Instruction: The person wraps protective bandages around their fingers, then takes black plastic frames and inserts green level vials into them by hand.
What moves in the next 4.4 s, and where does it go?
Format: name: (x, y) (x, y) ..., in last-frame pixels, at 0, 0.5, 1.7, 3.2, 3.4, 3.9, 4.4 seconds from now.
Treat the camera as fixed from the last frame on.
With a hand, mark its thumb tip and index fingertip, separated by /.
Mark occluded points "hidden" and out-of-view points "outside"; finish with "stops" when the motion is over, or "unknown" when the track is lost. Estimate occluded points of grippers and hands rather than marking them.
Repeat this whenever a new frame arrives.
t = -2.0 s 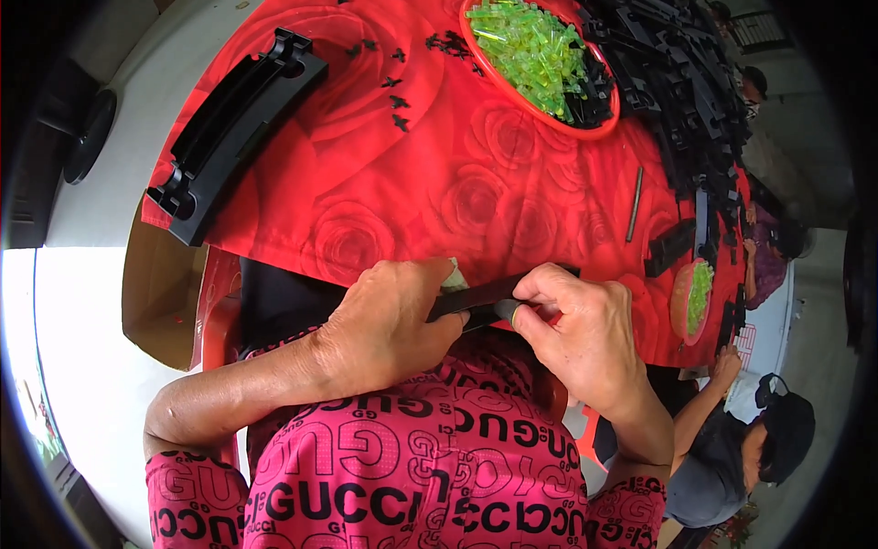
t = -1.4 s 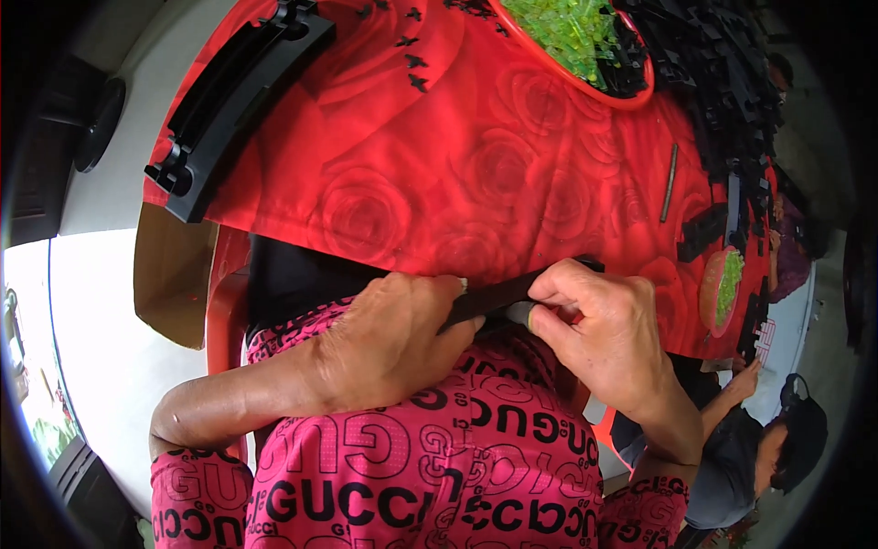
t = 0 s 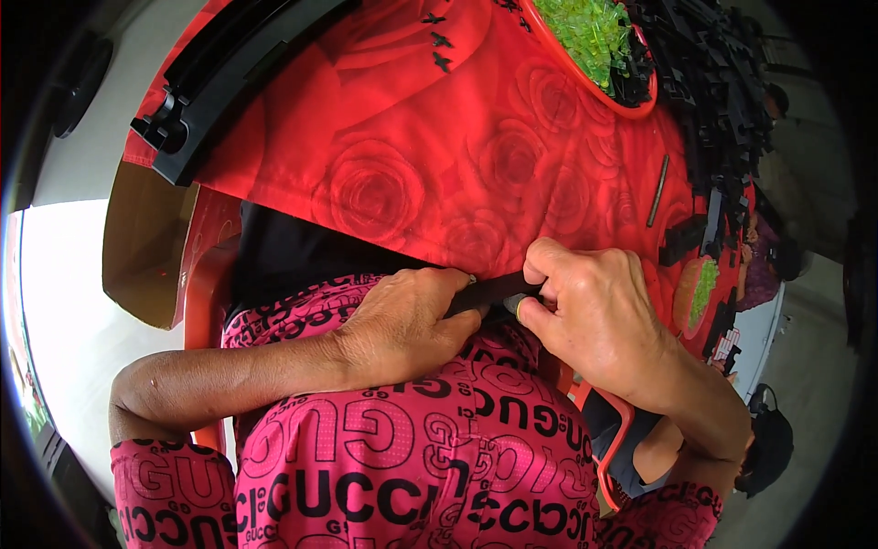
black plastic level frame: (491, 294) (496, 294) (496, 292) (519, 223) (514, 219) (509, 219) (519, 225)
left hand: (475, 315)/(458, 313) (477, 315)/(454, 314) (473, 314)/(453, 310) (515, 230)/(453, 225) (489, 237)/(502, 200) (470, 258)/(517, 225) (470, 267)/(517, 236)
right hand: (528, 301)/(551, 286) (530, 302)/(551, 287) (530, 298)/(548, 271) (560, 241)/(570, 237) (553, 233)/(560, 229) (555, 227)/(550, 223) (573, 254)/(564, 222)

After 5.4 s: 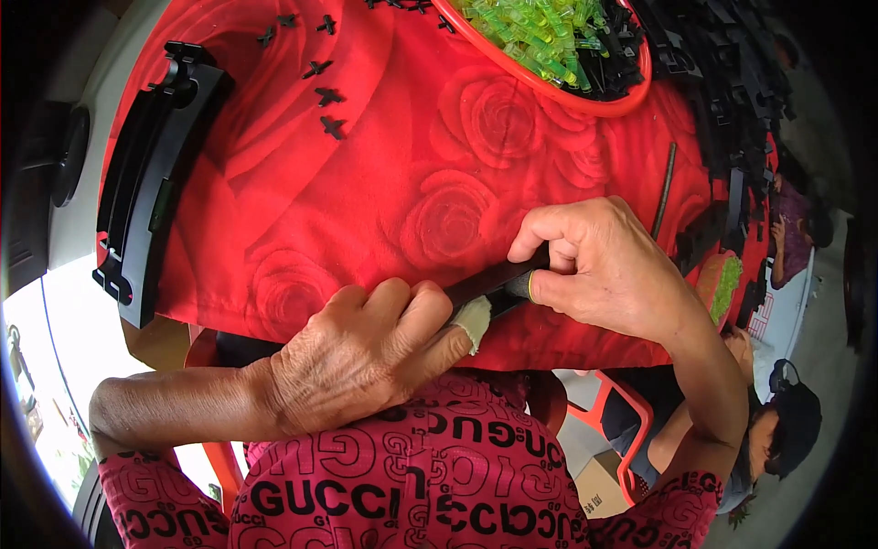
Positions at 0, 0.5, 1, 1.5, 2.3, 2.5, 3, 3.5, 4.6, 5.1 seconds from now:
black plastic level frame: (473, 295) (478, 295) (479, 296) (470, 312) (520, 363) (523, 363) (509, 364) (535, 372) (476, 283) (465, 275)
left hand: (425, 359)/(461, 319) (426, 355)/(442, 331) (423, 355)/(440, 334) (442, 376)/(465, 322) (504, 371)/(488, 357) (507, 368)/(495, 353) (498, 366)/(482, 360) (521, 368)/(511, 354) (445, 296)/(448, 264) (446, 301)/(456, 263)
right hand: (544, 283)/(535, 268) (547, 284)/(544, 272) (548, 285)/(533, 266) (552, 295)/(546, 281) (662, 301)/(649, 249) (665, 270)/(590, 269) (645, 269)/(574, 279) (698, 273)/(630, 282) (628, 203)/(601, 199) (657, 179)/(665, 176)

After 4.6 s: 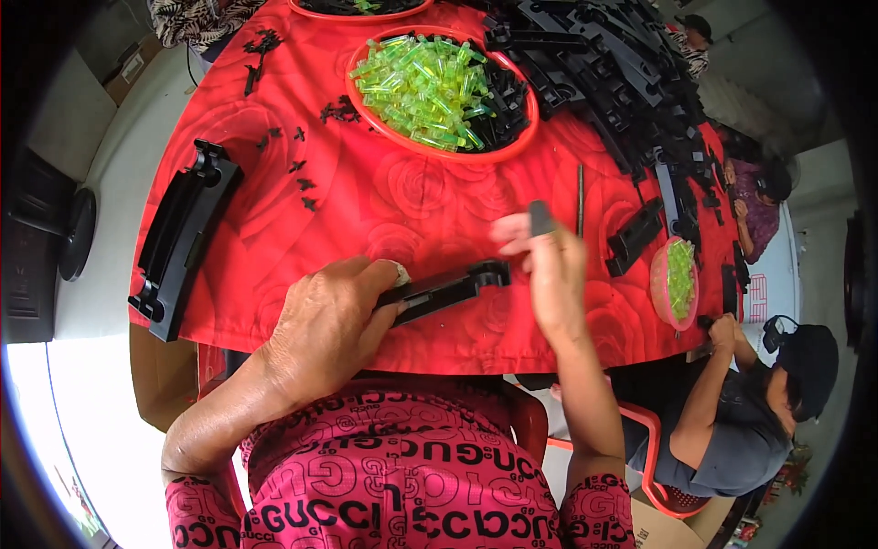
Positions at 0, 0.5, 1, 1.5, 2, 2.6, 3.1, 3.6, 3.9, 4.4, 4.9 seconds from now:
black plastic level frame: (418, 298) (405, 287) (407, 294) (408, 297) (416, 301) (418, 307) (404, 295) (391, 310) (391, 310) (399, 316) (420, 318)
thin metal rod: (580, 200) (577, 203) (562, 222) (499, 264) (504, 269) (501, 270) (510, 275) (450, 278) (439, 287) (558, 187) (535, 209)
left hand: (397, 310)/(396, 286) (395, 309)/(397, 280) (384, 322)/(399, 300) (383, 336)/(400, 308) (399, 341)/(398, 324) (398, 350)/(405, 325) (383, 341)/(388, 295) (365, 344)/(371, 299) (363, 347)/(369, 304) (367, 353)/(375, 307) (378, 365)/(381, 320)
right hand: (526, 215)/(511, 223) (578, 200)/(587, 196) (564, 221)/(564, 203) (488, 266)/(502, 252) (561, 204)/(527, 280) (548, 215)/(518, 293) (578, 203)/(540, 281) (502, 200)/(474, 295) (482, 212)/(460, 304) (544, 197)/(540, 193) (529, 232)/(501, 224)

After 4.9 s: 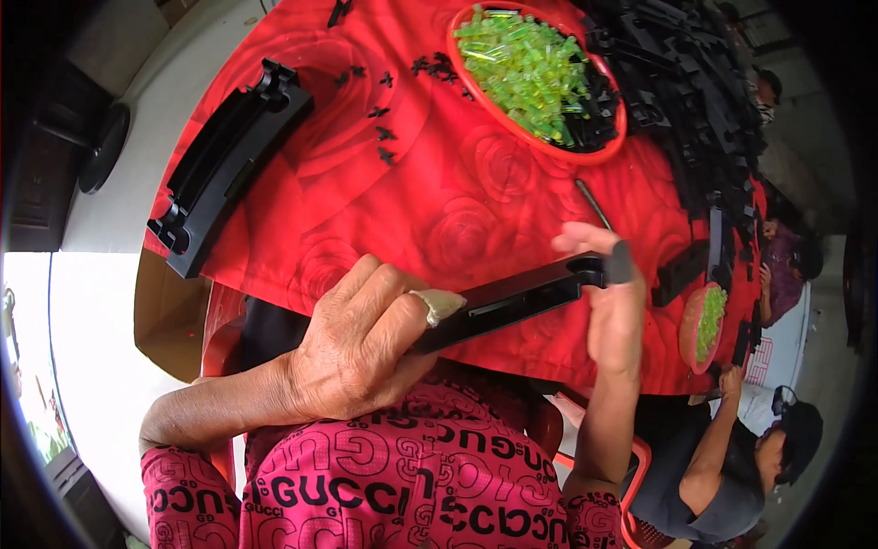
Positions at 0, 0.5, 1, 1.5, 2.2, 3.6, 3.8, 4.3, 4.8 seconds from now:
black plastic level frame: (487, 307) (495, 334) (492, 316) (470, 306) (471, 300) (456, 328) (464, 328) (466, 336) (475, 329)
left hand: (427, 346)/(449, 301) (481, 358)/(483, 329) (480, 345)/(485, 307) (459, 338)/(488, 294) (464, 335)/(463, 316) (452, 346)/(467, 320) (447, 346)/(464, 321) (443, 355)/(448, 340) (451, 362)/(464, 339)
right hand: (609, 246)/(581, 229) (547, 262)/(541, 256) (539, 226)/(529, 234) (499, 231)/(488, 219) (491, 240)/(480, 236) (499, 240)/(495, 241) (513, 238)/(505, 248) (502, 242)/(492, 251) (511, 248)/(501, 251)

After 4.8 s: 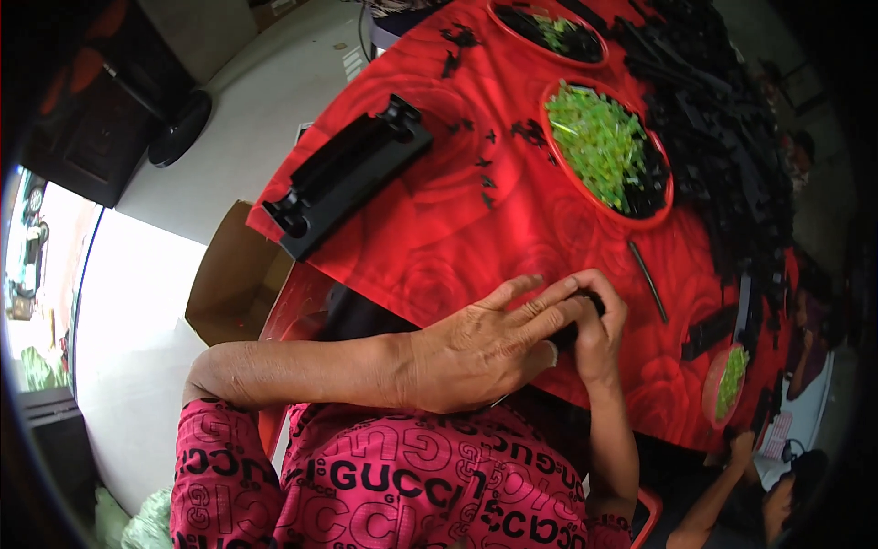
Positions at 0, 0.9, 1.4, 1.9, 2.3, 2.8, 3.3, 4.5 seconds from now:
black plastic level frame: (538, 351) (543, 341) (536, 343) (501, 304) (395, 200) (375, 220) (392, 220) (370, 176)
black plastic level frame: (355, 188) (378, 186) (377, 180) (365, 169) (361, 175) (357, 185) (361, 173) (347, 166)
left hand: (515, 376)/(530, 356) (358, 235)/(354, 197) (346, 229)/(339, 196) (348, 216)/(351, 195) (336, 157)/(318, 133) (346, 185)/(319, 140) (360, 200)/(320, 149) (352, 211)/(310, 152)
right hand: (574, 290)/(565, 291) (587, 275)/(580, 280) (586, 274)/(578, 281) (558, 218)/(547, 221) (445, 121)/(449, 118) (424, 150)/(439, 122) (454, 145)/(450, 142) (682, 198)/(693, 189)

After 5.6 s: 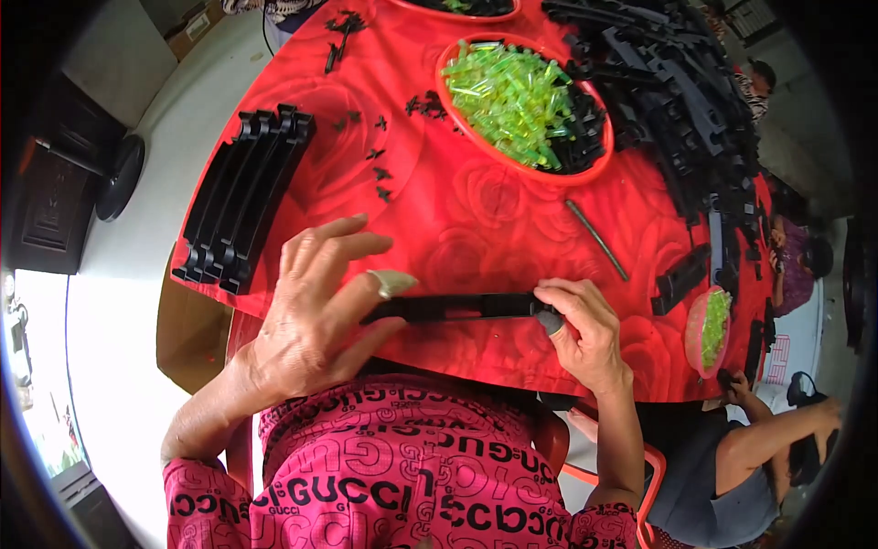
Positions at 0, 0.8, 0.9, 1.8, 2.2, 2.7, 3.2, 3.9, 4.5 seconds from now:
black plastic level frame: (446, 307) (456, 318) (457, 317) (455, 333) (453, 338) (447, 337) (449, 335) stops
green level vial: hidden hidden (545, 157) (567, 206) (523, 336) (474, 342) (468, 340) (468, 342) hidden
left hand: (385, 324)/(398, 285) (410, 331)/(418, 316) (409, 330)/(413, 317) (414, 346)/(416, 336) (417, 352)/(422, 340) (415, 355)/(426, 339) (413, 357)/(423, 340) (414, 361)/(428, 343) (412, 358)/(430, 337)
right hand: (546, 313)/(544, 289) (574, 177)/(567, 158) (568, 172)/(563, 154) (568, 226)/(562, 187) (539, 342)/(548, 323) (507, 355)/(496, 335) (508, 361)/(489, 336) (504, 366)/(483, 339) (502, 363)/(492, 335)

